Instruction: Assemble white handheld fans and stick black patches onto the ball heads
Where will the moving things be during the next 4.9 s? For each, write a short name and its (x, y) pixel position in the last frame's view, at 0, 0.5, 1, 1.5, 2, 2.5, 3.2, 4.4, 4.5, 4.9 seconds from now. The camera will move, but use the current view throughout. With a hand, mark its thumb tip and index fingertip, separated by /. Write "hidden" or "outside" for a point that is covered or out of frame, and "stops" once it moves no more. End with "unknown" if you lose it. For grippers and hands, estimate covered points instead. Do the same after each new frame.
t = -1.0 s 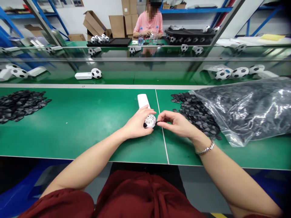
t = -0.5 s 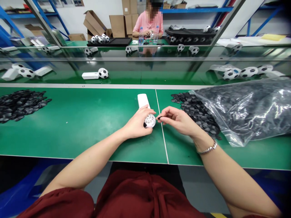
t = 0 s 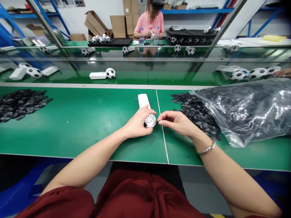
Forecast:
white handheld fan with ball head: (147, 111) (147, 111) (147, 111) (149, 113) (151, 113) (154, 114) (154, 119) stops
small black patch: (158, 122) (154, 123) (154, 124) (152, 126) (149, 127) (147, 126) (145, 131) (140, 130) stops
small black patch: hidden hidden hidden hidden (165, 111) (166, 111) (168, 113) (151, 127) (151, 128) (150, 132)
left hand: (151, 128)/(157, 115) (154, 127)/(157, 115) (153, 127)/(157, 116) (151, 130)/(158, 120) (151, 131)/(155, 116) (150, 129)/(157, 116) (150, 135)/(154, 119) (147, 135)/(150, 118) stops
right hand: (158, 122)/(158, 122) (154, 123)/(157, 122) (154, 121)/(159, 120) (173, 112)/(172, 112) (170, 112)/(168, 111) (164, 112)/(163, 112) (168, 114)/(168, 114) (154, 127)/(152, 127) (154, 128)/(150, 129) (152, 131)/(149, 133)

